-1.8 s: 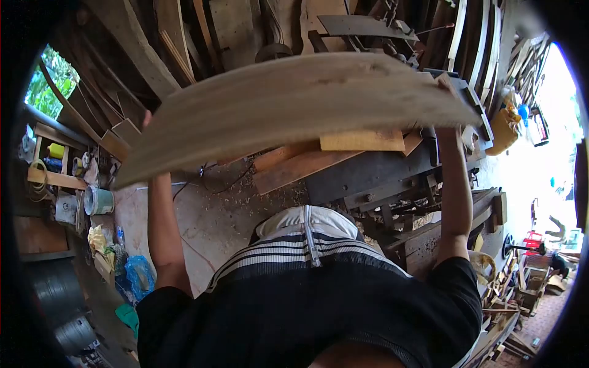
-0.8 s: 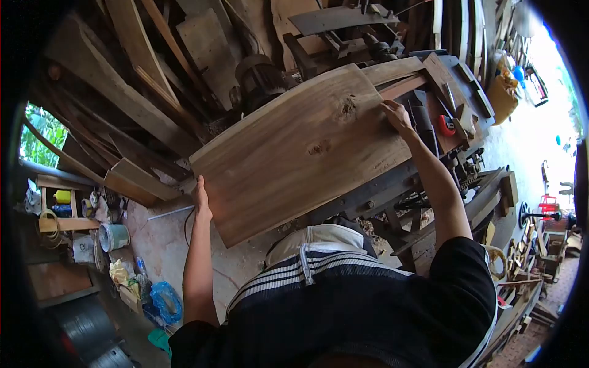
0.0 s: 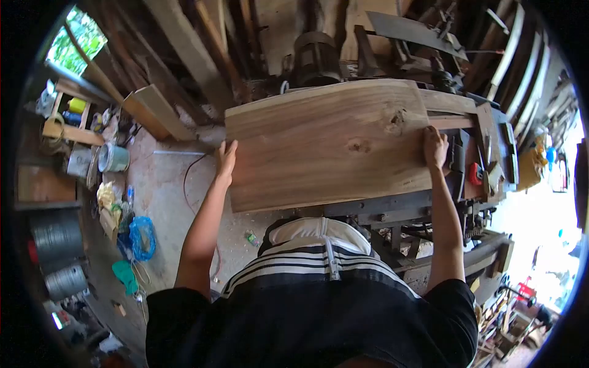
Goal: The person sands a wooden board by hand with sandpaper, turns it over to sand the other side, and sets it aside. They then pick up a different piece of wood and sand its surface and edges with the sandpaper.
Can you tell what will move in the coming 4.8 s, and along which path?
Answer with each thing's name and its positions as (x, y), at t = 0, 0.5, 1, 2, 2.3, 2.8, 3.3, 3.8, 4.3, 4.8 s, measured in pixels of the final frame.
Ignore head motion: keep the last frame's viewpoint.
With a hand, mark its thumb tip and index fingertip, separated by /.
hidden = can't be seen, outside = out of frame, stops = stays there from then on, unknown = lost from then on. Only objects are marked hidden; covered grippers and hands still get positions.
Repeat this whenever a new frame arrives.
wide knotted wooden board: (327, 145) (332, 136) (339, 138) (337, 139) (325, 141) stops
left hand: (234, 140)/(227, 141) (225, 142)/(220, 142) (230, 146)/(220, 147) (237, 148)/(220, 138) (236, 148)/(219, 140) (236, 149)/(218, 141) (217, 152)/(221, 149) stops

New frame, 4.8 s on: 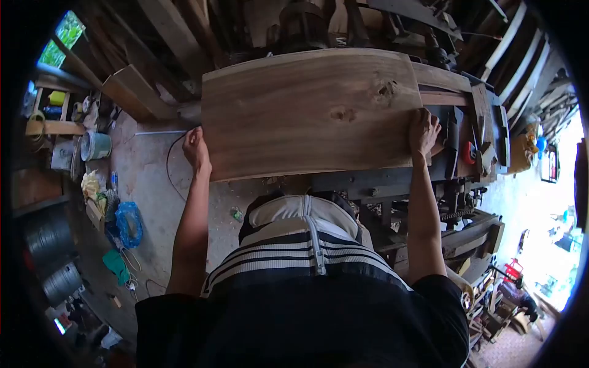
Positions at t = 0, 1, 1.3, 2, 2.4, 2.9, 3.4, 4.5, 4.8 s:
wide knotted wooden board: (313, 113) (312, 112) (312, 113) (318, 113) (329, 114) (321, 116) (321, 116) (342, 99) (342, 95)
dark sandpaper sheet: (454, 118) (454, 118) (454, 118) (454, 118) (454, 118) (453, 123) (426, 133) (423, 111) (422, 100)
left hand: (198, 127)/(200, 128) (220, 121)/(200, 118) (218, 121)/(201, 118) (216, 121)/(199, 119) (219, 127)/(201, 125) (220, 125)/(199, 123) (220, 126)/(201, 126) (346, 116)/(354, 93) (351, 111)/(356, 89)
right hand: (417, 112)/(422, 110) (418, 112)/(423, 109) (417, 111)/(423, 109) (419, 112)/(424, 110) (432, 120)/(452, 115) (445, 133)/(449, 126) (423, 144)/(434, 128) (424, 112)/(427, 99) (427, 107)/(426, 96)

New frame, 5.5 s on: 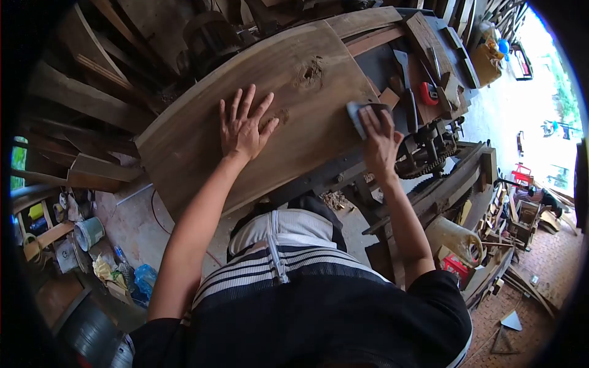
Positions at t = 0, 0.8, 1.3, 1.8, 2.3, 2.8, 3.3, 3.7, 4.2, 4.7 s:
wide knotted wooden board: (262, 115) (263, 113) (257, 113) (260, 117) (263, 120) (259, 120) (214, 165) (148, 239) (132, 277) (117, 234)
dark sandpaper sheet: (366, 118) (269, 191) (227, 209) (232, 204) (311, 123) (388, 56) hidden hidden hidden hidden
left hand: (274, 120)/(272, 93) (272, 120)/(265, 94) (161, 190)/(156, 183) (165, 192)/(162, 183) (163, 191)/(161, 186) (160, 187)/(161, 191) (150, 272)/(156, 260) (160, 330)/(158, 320) (160, 352)/(159, 348) (86, 255)/(87, 256)
right hand: (369, 136)/(364, 111) (283, 208)/(266, 188) (242, 227)/(220, 215) (253, 217)/(231, 200) (386, 67)/(404, 47) (348, 50)/(347, 52) (260, 43)/(266, 32) (87, 215)/(85, 196) (82, 235)/(81, 222) (108, 215)/(108, 210)

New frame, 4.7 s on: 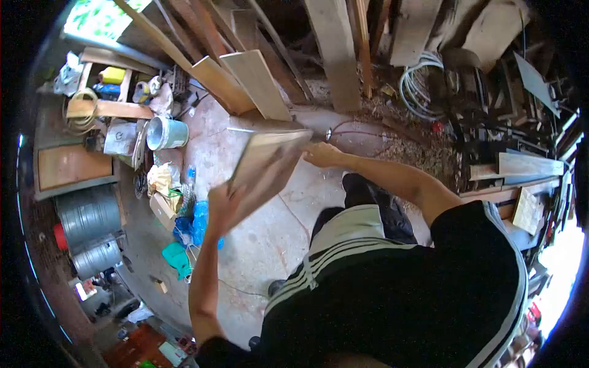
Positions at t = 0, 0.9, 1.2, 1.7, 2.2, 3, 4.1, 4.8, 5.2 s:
wide knotted wooden board: (265, 175) (327, 92) (336, 80) (327, 75) stops
left hand: (243, 191)/(237, 190) (313, 74)/(317, 72) (319, 57)/(328, 49) (285, 121)/(291, 117) (282, 149)/(286, 144) (254, 197)/(258, 192) (229, 203)/(234, 200) (216, 170)/(219, 169) (201, 95)/(202, 90)
right hand: (305, 156)/(302, 149) (360, 166)/(364, 163) (347, 172)/(352, 171) (348, 158)/(352, 156) (355, 211)/(357, 209) (338, 233)/(340, 230) (321, 220)/(324, 218) (300, 146)/(304, 143) (283, 140)/(289, 143)

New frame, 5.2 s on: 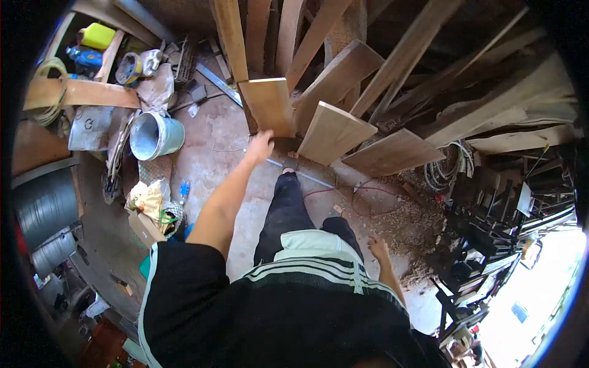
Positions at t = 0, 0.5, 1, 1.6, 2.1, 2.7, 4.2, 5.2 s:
short orange-brown board: (270, 107) (272, 122) (251, 128) (240, 105) stops
long irregular-edged plank: (333, 83) (333, 83) (333, 83) (333, 83) (337, 87) (274, 130) (253, 172) (337, 278)
left hand: (271, 145)/(270, 134) (268, 107)/(270, 106) (253, 112)/(254, 112) (304, 80)/(318, 68) (362, 60)/(371, 54) (262, 132)/(265, 116) (241, 211)/(239, 197) (339, 366)/(348, 367)
right hand: (370, 238)/(369, 236) (350, 194)/(352, 188) (347, 213)/(349, 209) (347, 211)/(349, 207) (345, 221)/(347, 217) (341, 237)/(342, 232) (328, 246)/(330, 240) (337, 304)/(335, 297)

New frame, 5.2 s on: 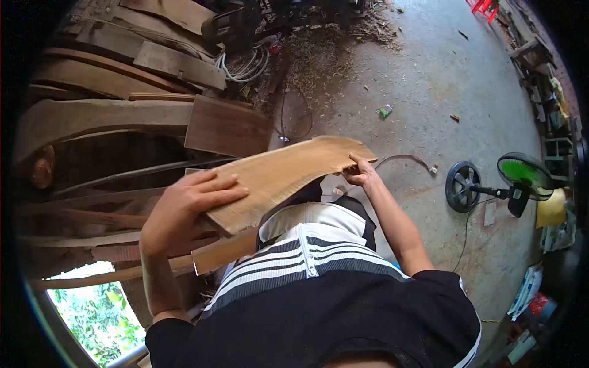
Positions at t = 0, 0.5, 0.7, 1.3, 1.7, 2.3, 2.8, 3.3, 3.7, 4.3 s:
long irregular-edged plank: (281, 177) (303, 58) (324, 42) outside outside outside outside outside outside outside
left hand: (219, 219)/(242, 191) (187, 89)/(205, 81) (224, 65)/(234, 70) (254, 56)/(269, 60) (262, 24)/(273, 31) outside/(228, 6) (223, 9)/(220, 18) (227, 4)/(220, 8) (235, 11)/(221, 4) outside
right hand: (349, 152)/(342, 156) (372, 58)/(365, 57) (383, 42)/(376, 41) outside outside outside outside outside outside outside

